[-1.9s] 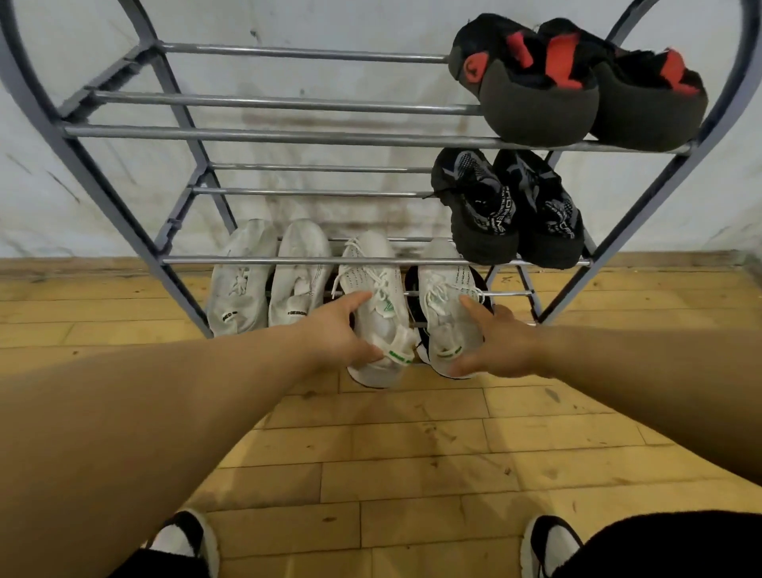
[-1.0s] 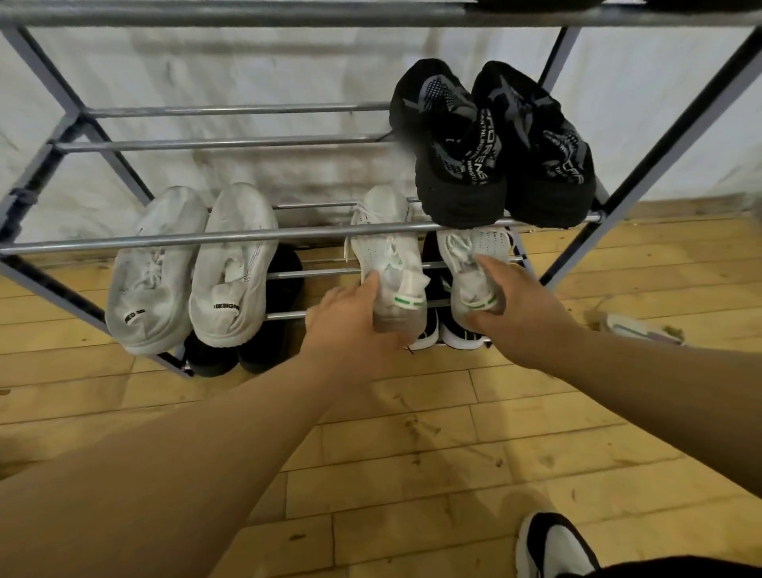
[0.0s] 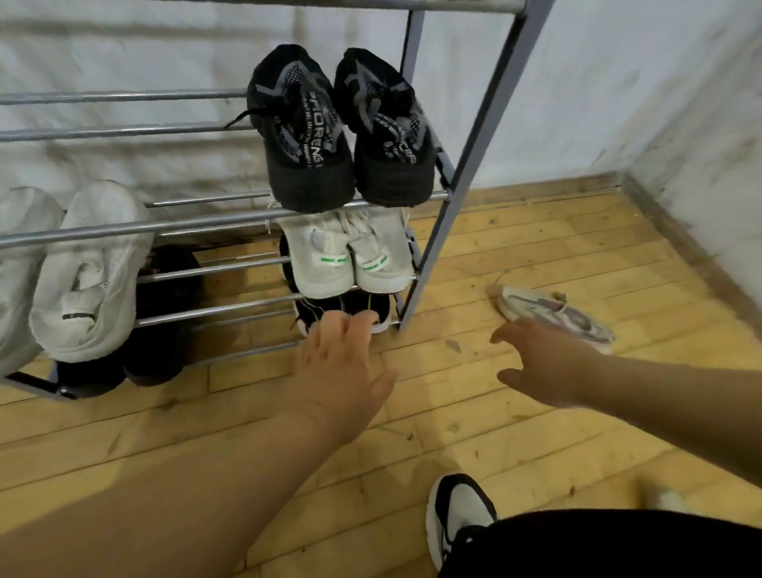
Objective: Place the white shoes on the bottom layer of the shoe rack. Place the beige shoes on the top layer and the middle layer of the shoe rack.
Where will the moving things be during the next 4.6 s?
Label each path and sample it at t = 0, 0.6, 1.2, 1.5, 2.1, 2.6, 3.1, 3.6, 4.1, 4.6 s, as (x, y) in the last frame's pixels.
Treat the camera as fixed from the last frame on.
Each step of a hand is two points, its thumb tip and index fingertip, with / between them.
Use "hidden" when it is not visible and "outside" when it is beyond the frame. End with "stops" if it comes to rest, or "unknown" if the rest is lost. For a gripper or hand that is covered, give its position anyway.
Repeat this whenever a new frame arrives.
chunky beige sneaker with gray and pink trim: (557, 317) (547, 312) (572, 370) (512, 383) outside outside hidden outside outside hidden
left hand: (398, 372)/(369, 313) (464, 380)/(441, 331) (518, 401)/(494, 337) (456, 421)/(445, 329) outside outside outside outside outside outside
right hand: (494, 372)/(489, 335) (561, 356)/(563, 310) (591, 369)/(567, 350) (528, 352)/(506, 355) unknown

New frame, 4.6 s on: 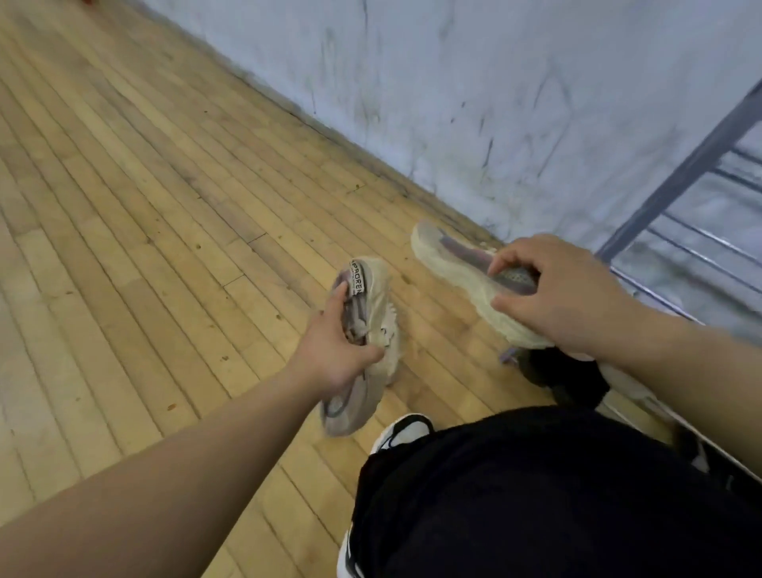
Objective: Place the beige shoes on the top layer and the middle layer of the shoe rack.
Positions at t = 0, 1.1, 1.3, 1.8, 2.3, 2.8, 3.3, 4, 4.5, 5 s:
chunky beige sneaker with gray and pink trim: (482, 284) outside outside outside outside outside outside outside outside outside
chunky beige sneaker with gray and pink trim: (360, 346) outside outside outside outside outside outside outside outside outside
left hand: (385, 350)/(344, 280) outside outside outside outside outside outside outside outside outside
right hand: (490, 302)/(488, 276) outside outside outside outside outside outside outside outside outside

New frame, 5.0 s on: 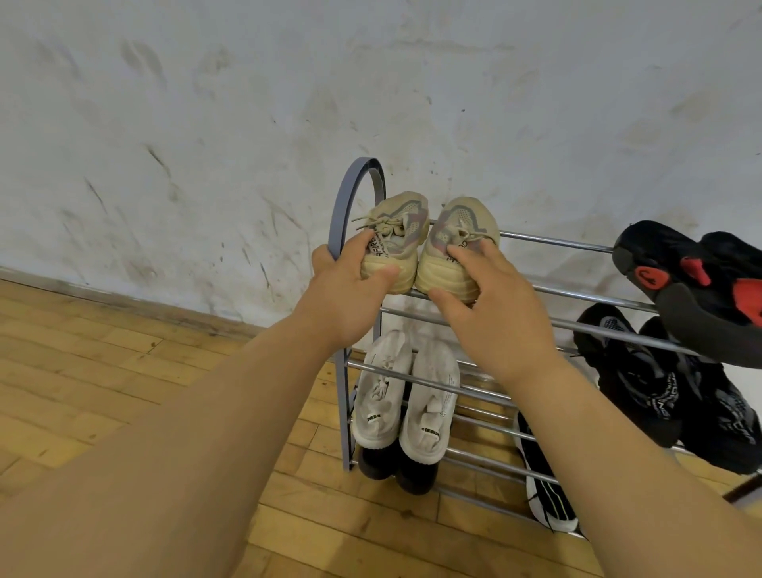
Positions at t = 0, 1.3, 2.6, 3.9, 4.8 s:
beige sneaker with lime green accent: hidden hidden outside (272, 494) (523, 525)
beige sneaker with lime green accent: hidden hidden hidden (183, 513) (316, 479)
left hand: (388, 261)/(368, 225) (401, 272)/(364, 236) outside (231, 525)/(173, 507) (330, 516)/(355, 445)
right hand: (431, 288)/(444, 244) (454, 312)/(457, 249) outside (285, 517)/(296, 476) (524, 543)/(515, 453)

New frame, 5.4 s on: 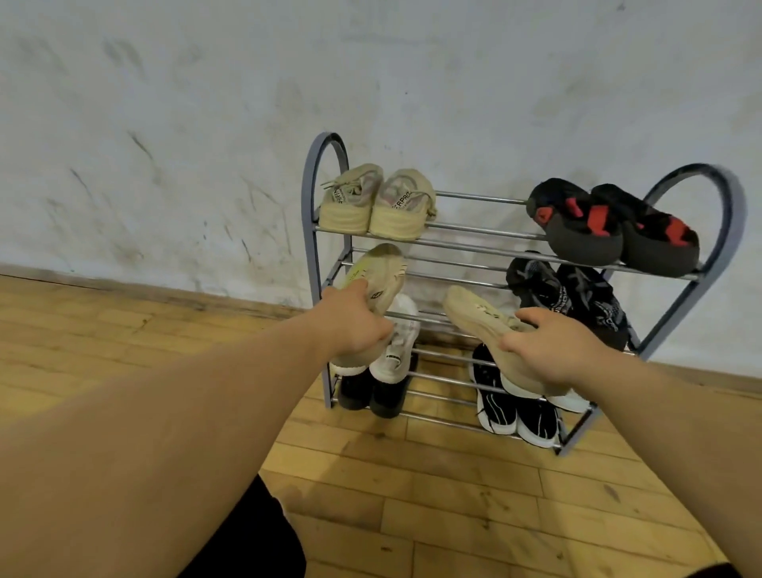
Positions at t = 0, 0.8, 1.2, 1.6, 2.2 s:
beige sneaker with lime green accent: (500, 336) (448, 277) (447, 281) (438, 276) (394, 276)
beige sneaker with lime green accent: (371, 298) (389, 275) (357, 272) stops
left hand: (388, 321)/(366, 288) (404, 304)/(384, 277) (373, 292)/(348, 284) (374, 288)/(340, 281) (360, 299)/(331, 273)
right hand: (498, 336)/(509, 314) (439, 310)/(463, 269) (427, 303)/(453, 273) (414, 302)/(439, 274) (373, 301)/(397, 270)

